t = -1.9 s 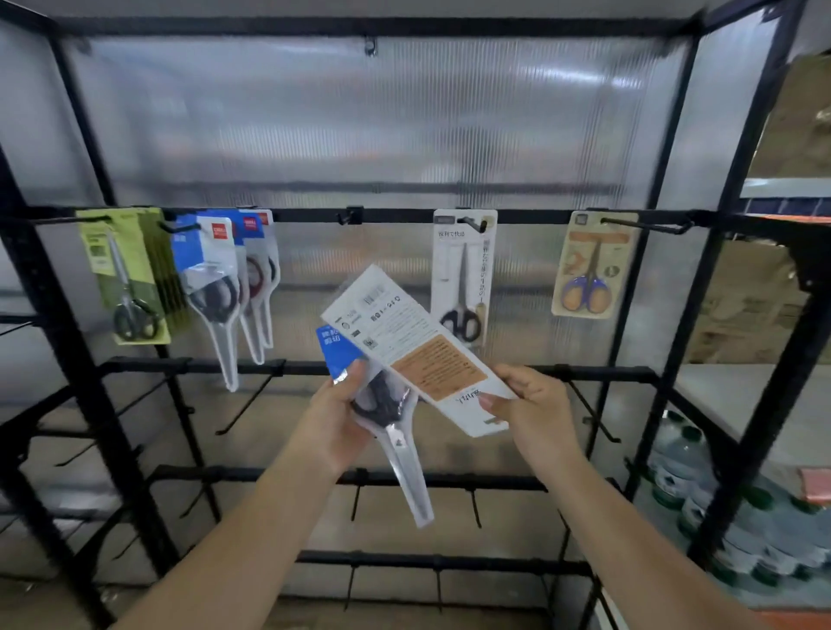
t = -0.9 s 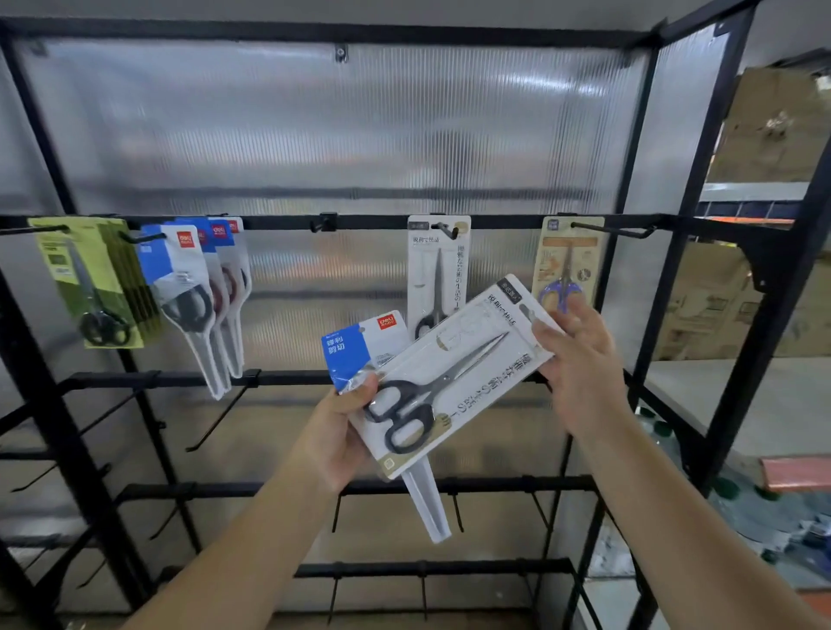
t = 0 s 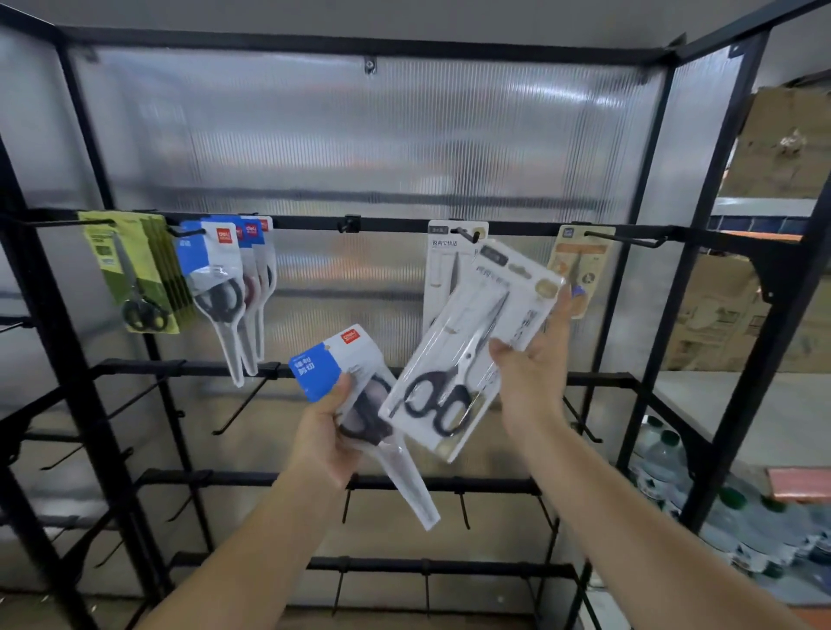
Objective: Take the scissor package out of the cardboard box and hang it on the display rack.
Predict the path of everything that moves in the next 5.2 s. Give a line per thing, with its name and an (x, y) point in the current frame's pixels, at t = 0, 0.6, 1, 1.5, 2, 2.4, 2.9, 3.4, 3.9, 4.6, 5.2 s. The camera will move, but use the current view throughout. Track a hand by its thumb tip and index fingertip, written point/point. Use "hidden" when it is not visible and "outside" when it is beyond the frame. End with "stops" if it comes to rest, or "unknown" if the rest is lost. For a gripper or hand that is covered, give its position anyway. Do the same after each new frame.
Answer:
white pack of black-handled scissors: (470, 348) (471, 318) (459, 286) stops
blue and white tapered scissors pack: (364, 413) (333, 403) (307, 376) (202, 335) (196, 305) (206, 292) stops
left hand: (357, 372)/(382, 381) (323, 364)/(338, 358) (289, 342)/(306, 332) (171, 279)/(179, 280) (170, 244)/(168, 252) (189, 276)/(182, 296) (247, 517)/(243, 523) outside outside outside outside
right hand: (493, 347)/(552, 283) (481, 291)/(496, 225) (338, 374)/(333, 380) (230, 334)/(226, 348) (250, 301)/(253, 311) (270, 319)/(270, 319) (311, 513)/(306, 529) outside outside outside outside

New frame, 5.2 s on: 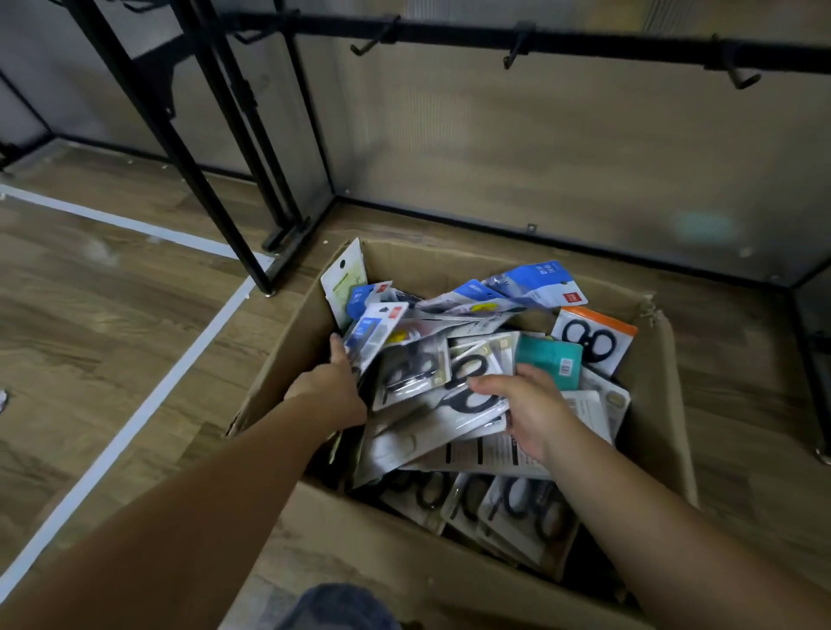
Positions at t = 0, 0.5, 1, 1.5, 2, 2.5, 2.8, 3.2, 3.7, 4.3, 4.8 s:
pack of blue-handled scissors: (366, 340) (291, 325) (337, 231) hidden hidden hidden hidden hidden hidden hidden hidden
green scissors pack: hidden (352, 363) (397, 274) hidden hidden hidden hidden hidden hidden hidden hidden
left hand: (360, 409)/(330, 328) (332, 386)/(356, 358) (377, 316)/(393, 273) outside unknown
right hand: (462, 386)/(473, 371) (565, 409)/(556, 386) (624, 392)/(618, 373) outside unknown

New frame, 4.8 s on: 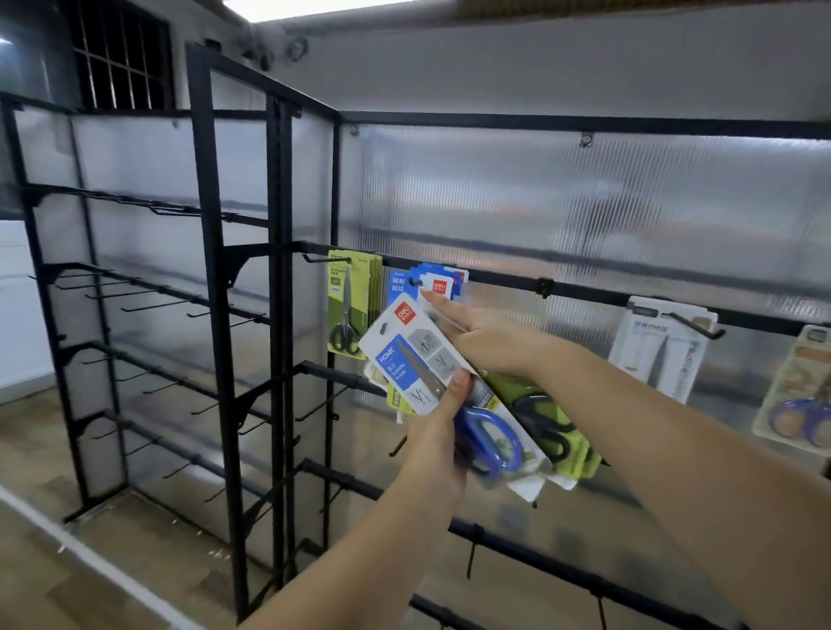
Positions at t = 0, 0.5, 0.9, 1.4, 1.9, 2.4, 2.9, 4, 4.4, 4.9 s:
pack of blue-handled scissors: (444, 392) (472, 391) (525, 362) (546, 414) (681, 420) (593, 383) (545, 366) (521, 334) stops
green scissors pack: (513, 413) (564, 460) (558, 478) (601, 541) (575, 507) (504, 458) (430, 411) (354, 392) (346, 368) (297, 304)
green scissors pack: hidden (615, 514) (654, 570) outside (649, 624) (566, 557) (472, 501) (383, 477) (315, 403) (243, 386)
left hand: (469, 372)/(457, 366) (452, 374)/(485, 364) (508, 384)/(539, 370) (513, 426)/(537, 416) (504, 432)/(524, 435) (451, 394)/(475, 398) (402, 361)/(427, 370) (341, 348)/(379, 359) (341, 380)/(353, 367) (239, 362)/(244, 357)
right hand: (425, 321)/(415, 287) (464, 364)/(467, 315) (541, 322)/(532, 323) (550, 433)/(551, 411) (683, 469)/(672, 428) (597, 411)/(608, 373) (549, 373)/(570, 334) (375, 417)/(399, 383) (386, 388)/(386, 380) (323, 332)/(339, 326)

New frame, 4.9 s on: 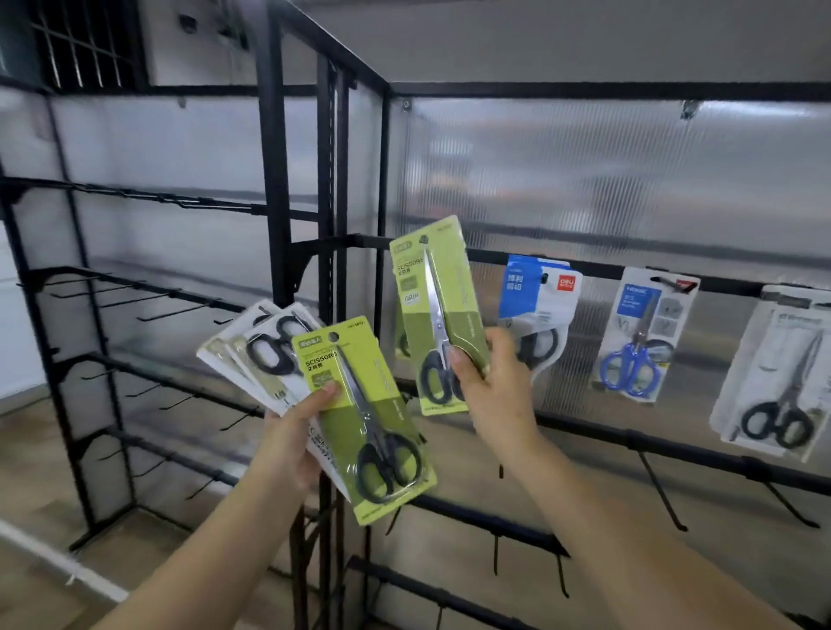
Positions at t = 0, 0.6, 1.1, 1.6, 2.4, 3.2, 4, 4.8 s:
green scissors pack: (439, 316) (418, 315) (434, 278) (434, 278) hidden hidden hidden hidden
green scissors pack: (365, 418) (341, 409) (409, 371) (399, 329) (428, 312) (425, 301) stops
white pack of black-handled scissors: hidden hidden (326, 390) (290, 368) (311, 383) (409, 402) (437, 357) (503, 351)
left hand: (339, 386)/(331, 376) (307, 379)/(303, 368) (322, 357)/(330, 354) (283, 345)/(284, 341) (301, 352)/(301, 346) (362, 356)/(376, 345) (348, 362)/(369, 369) (489, 441)/(489, 396)
right hand: (448, 345)/(463, 337) (409, 312)/(443, 305) (408, 384)/(424, 371) (398, 333)/(426, 281) (415, 315)/(450, 290) (482, 436)/(496, 414) (503, 348)/(510, 329) (476, 364)/(515, 341)

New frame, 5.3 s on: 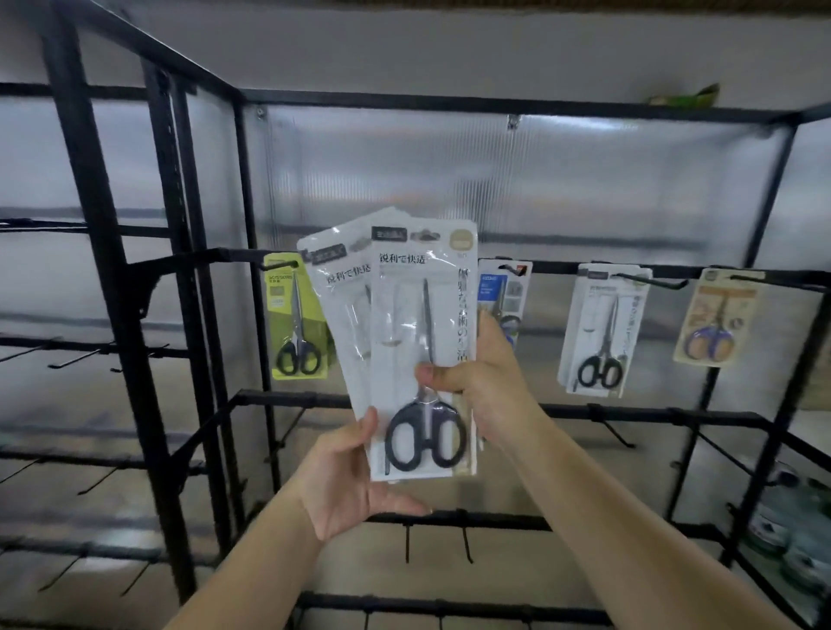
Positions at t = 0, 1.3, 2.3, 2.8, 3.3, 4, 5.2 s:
white pack of black-handled scissors: (423, 348) (728, 374) (639, 340) (651, 325) hidden hidden hidden
white pack of black-handled scissors: (340, 318) (617, 333) (610, 331) (638, 349) (740, 361) (777, 355) (667, 334)
white pack of black-handled scissors: hidden hidden hidden hidden (605, 338) (607, 354) (571, 358)
white pack of black-handled scissors: hidden hidden hidden hidden (569, 353) (536, 353) (506, 355)
left hand: (391, 429)/(437, 424) (600, 420)/(600, 407) (595, 404)/(581, 396) (625, 438)/(603, 425) (657, 445)/(646, 436) (627, 420)/(600, 418) (570, 419)/(569, 413)
right hand: (412, 381)/(430, 318) (724, 361)/(738, 309) (648, 333)/(664, 295) (612, 407)/(628, 402) (661, 429)/(678, 394) (716, 387)/(737, 332) (642, 350)/(655, 320)

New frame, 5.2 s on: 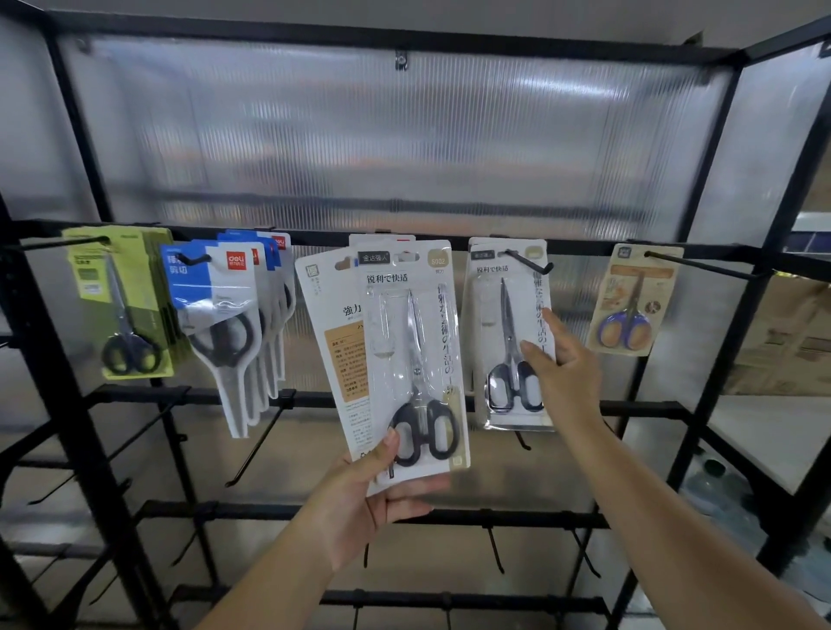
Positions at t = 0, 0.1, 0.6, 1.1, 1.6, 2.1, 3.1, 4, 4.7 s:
white pack of black-handled scissors: (512, 335) (511, 333) (499, 317) (499, 317) (499, 317) hidden hidden hidden hidden
white pack of black-handled scissors: (413, 361) (412, 359) (405, 363) (504, 342) (588, 399) (505, 332) (489, 318) (489, 318) hidden
white pack of black-handled scissors: (338, 357) (336, 356) (332, 359) (379, 369) (376, 381) (377, 369) (401, 404) (569, 383) (485, 321)
left hand: (400, 439)/(421, 425) (401, 437)/(421, 425) (395, 426)/(416, 423) (410, 441)/(429, 428) (395, 451)/(417, 438) (394, 445)/(416, 436) (401, 461)/(416, 463) (480, 399)/(470, 392) (367, 511)/(364, 501)
right hand: (524, 344)/(545, 307) (523, 339)/(545, 306) (514, 349)/(528, 316) (511, 391)/(513, 369) (591, 395)/(604, 325) (513, 368)/(529, 329) (374, 433)/(417, 335) (520, 378)/(584, 328) (423, 491)/(436, 474)

